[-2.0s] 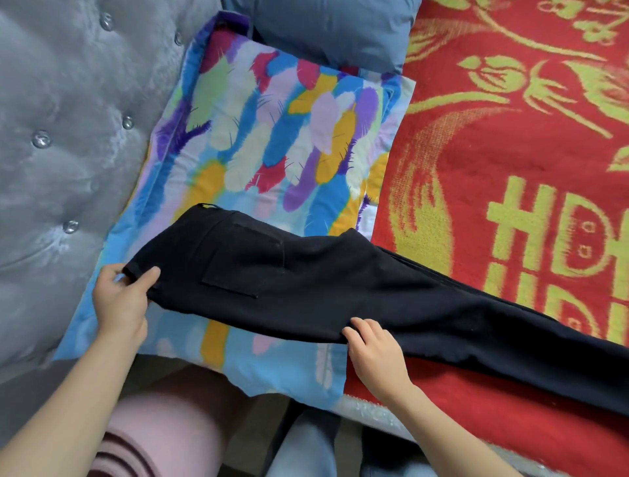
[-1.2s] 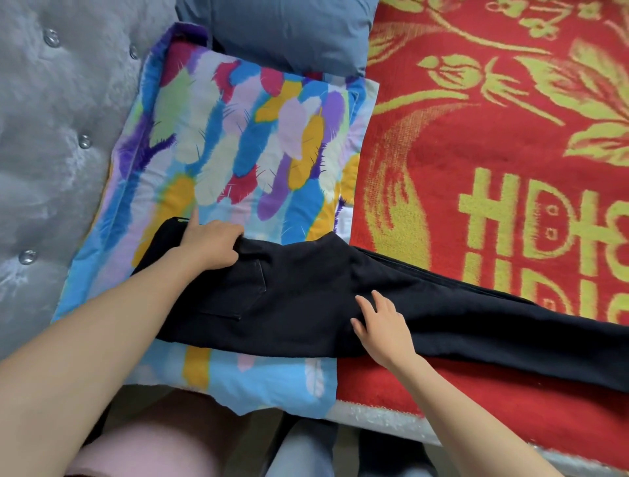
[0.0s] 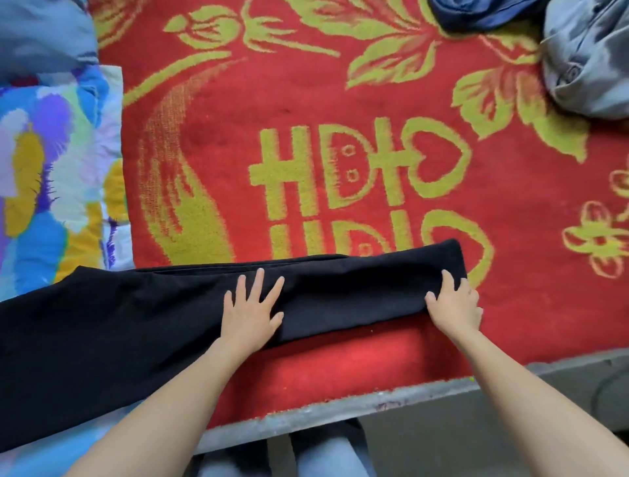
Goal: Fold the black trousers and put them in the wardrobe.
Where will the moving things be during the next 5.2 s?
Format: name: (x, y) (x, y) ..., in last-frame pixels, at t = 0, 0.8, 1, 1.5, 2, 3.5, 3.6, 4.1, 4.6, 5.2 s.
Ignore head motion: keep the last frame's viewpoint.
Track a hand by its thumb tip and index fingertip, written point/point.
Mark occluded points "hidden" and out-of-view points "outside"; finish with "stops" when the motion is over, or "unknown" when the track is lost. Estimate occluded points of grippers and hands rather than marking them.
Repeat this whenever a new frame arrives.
black trousers: (177, 320) (213, 316) (212, 321) (136, 341) (136, 339) (72, 349) (90, 344) (99, 342) (101, 341) (91, 339)
left hand: (283, 310)/(279, 273) (315, 324)/(301, 289) (309, 317)/(299, 283) (226, 275)/(270, 284) (221, 310)/(207, 288) (240, 385)/(233, 376) (220, 431)/(206, 403) (185, 377)/(164, 326) (199, 373)/(168, 327) (201, 363)/(190, 330)
right hand: (431, 292)/(447, 272) (472, 284)/(484, 280) (469, 268)/(482, 266) (257, 363)/(258, 328) (317, 319)/(328, 301) (143, 330)/(169, 309) (149, 364)/(167, 334) (250, 327)/(262, 312) (246, 328)/(254, 311) (119, 324)/(132, 272)

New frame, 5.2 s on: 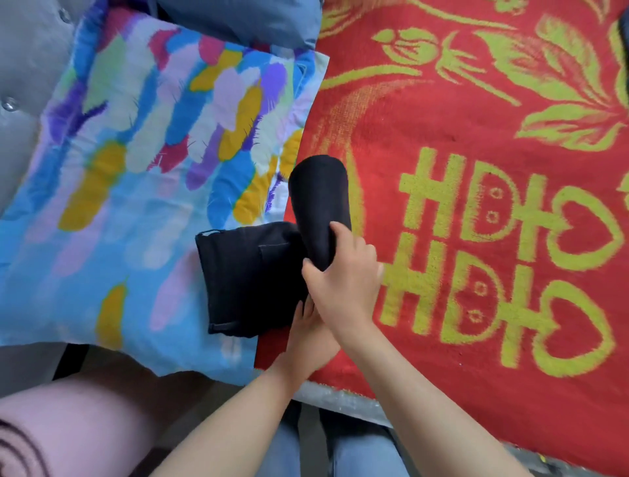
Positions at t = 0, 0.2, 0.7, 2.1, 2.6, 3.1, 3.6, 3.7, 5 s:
black trousers: (285, 261) (272, 261) (270, 263) outside outside outside outside outside outside
left hand: (322, 318)/(319, 287) (274, 372)/(273, 365) (239, 322)/(264, 291) outside outside outside outside outside outside
right hand: (308, 259)/(332, 224) (251, 327)/(258, 295) (325, 346)/(296, 300) outside outside outside outside outside outside

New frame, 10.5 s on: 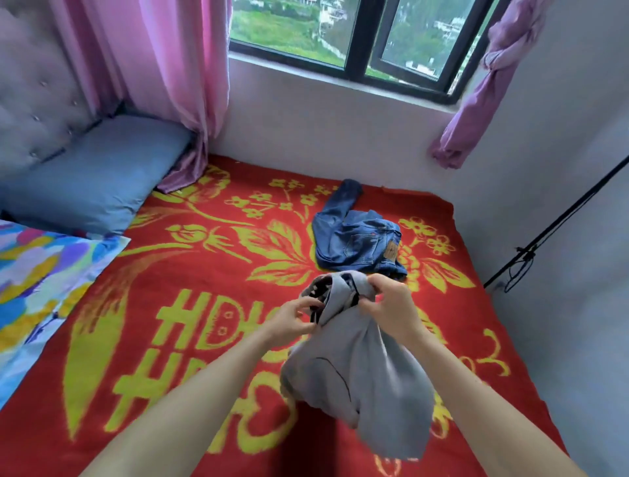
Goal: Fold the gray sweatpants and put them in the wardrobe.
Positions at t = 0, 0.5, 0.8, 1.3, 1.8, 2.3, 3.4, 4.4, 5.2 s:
gray sweatpants: (356, 364) (281, 309) (308, 341) (269, 356) (267, 354) (255, 342) (286, 388) (295, 397) (290, 365)
left hand: (325, 330)/(325, 310) (241, 304)/(254, 281) (231, 295)/(239, 286) (249, 240)/(256, 234) (208, 233)/(209, 230) (124, 238)/(126, 223) (159, 395)/(168, 383) outside/(173, 457) (277, 386)/(244, 334)
right hand: (361, 300)/(367, 300) (335, 264)/(331, 261) (399, 275)/(396, 273) (347, 287)/(347, 284) (266, 322)/(264, 314) (306, 269)/(307, 275) (350, 409)/(350, 396) outside/(272, 465) (308, 292)/(319, 291)

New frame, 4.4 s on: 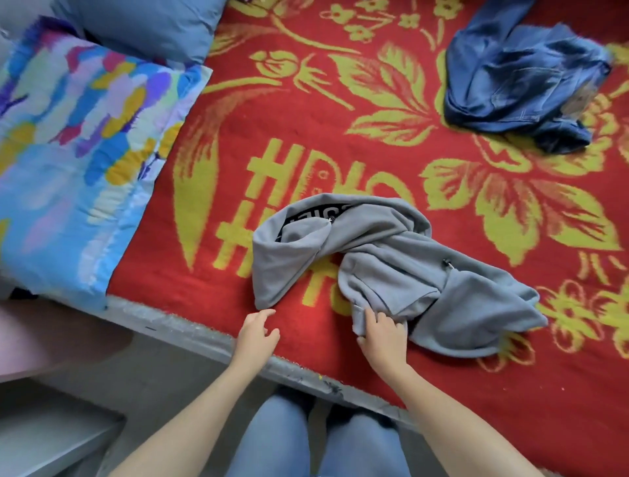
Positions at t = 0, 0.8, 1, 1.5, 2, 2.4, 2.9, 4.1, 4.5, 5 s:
gray sweatpants: (388, 270) (400, 241) (423, 204) (391, 237) (387, 256) (307, 202) (158, 180) (158, 180) (160, 181) (168, 183)
left hand: (274, 327)/(274, 307) (405, 282)/(366, 204) (379, 268)/(344, 209) (307, 263)/(323, 245) (314, 289)/(354, 256) (76, 194)/(98, 147) outside (210, 225)/(208, 197) (207, 259)/(209, 234) (188, 254)/(186, 249)
right hand: (365, 357)/(368, 336) (614, 124)/outside unknown

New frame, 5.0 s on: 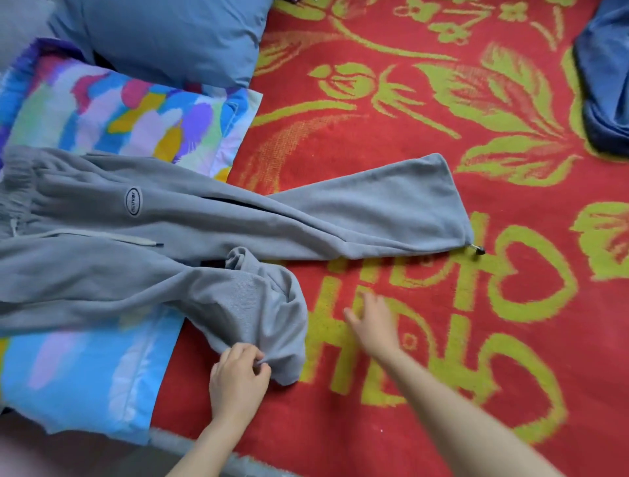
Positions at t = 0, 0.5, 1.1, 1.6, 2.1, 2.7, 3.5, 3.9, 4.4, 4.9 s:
gray sweatpants: (206, 241) (180, 248) (185, 263) (202, 263) (209, 262) (246, 261) (228, 279) (229, 276) (237, 279) (237, 262)
left hand: (264, 375)/(262, 371) (232, 420)/(227, 412) (214, 412)/(207, 370) (232, 397)/(243, 391) (264, 331)/(272, 314) (294, 298)/(284, 262) (275, 412)/(274, 410) (272, 389)/(276, 363) (249, 288)/(255, 252) (253, 231)/(255, 198)
right hand: (344, 307)/(360, 289) (269, 360)/(278, 366) (370, 382)/(377, 364) (411, 427)/(409, 424) (419, 377)/(464, 366) (492, 380)/(523, 389) (527, 442)/(535, 444) (448, 374)/(468, 344) (450, 276)/(448, 248) (459, 227)/(465, 230)

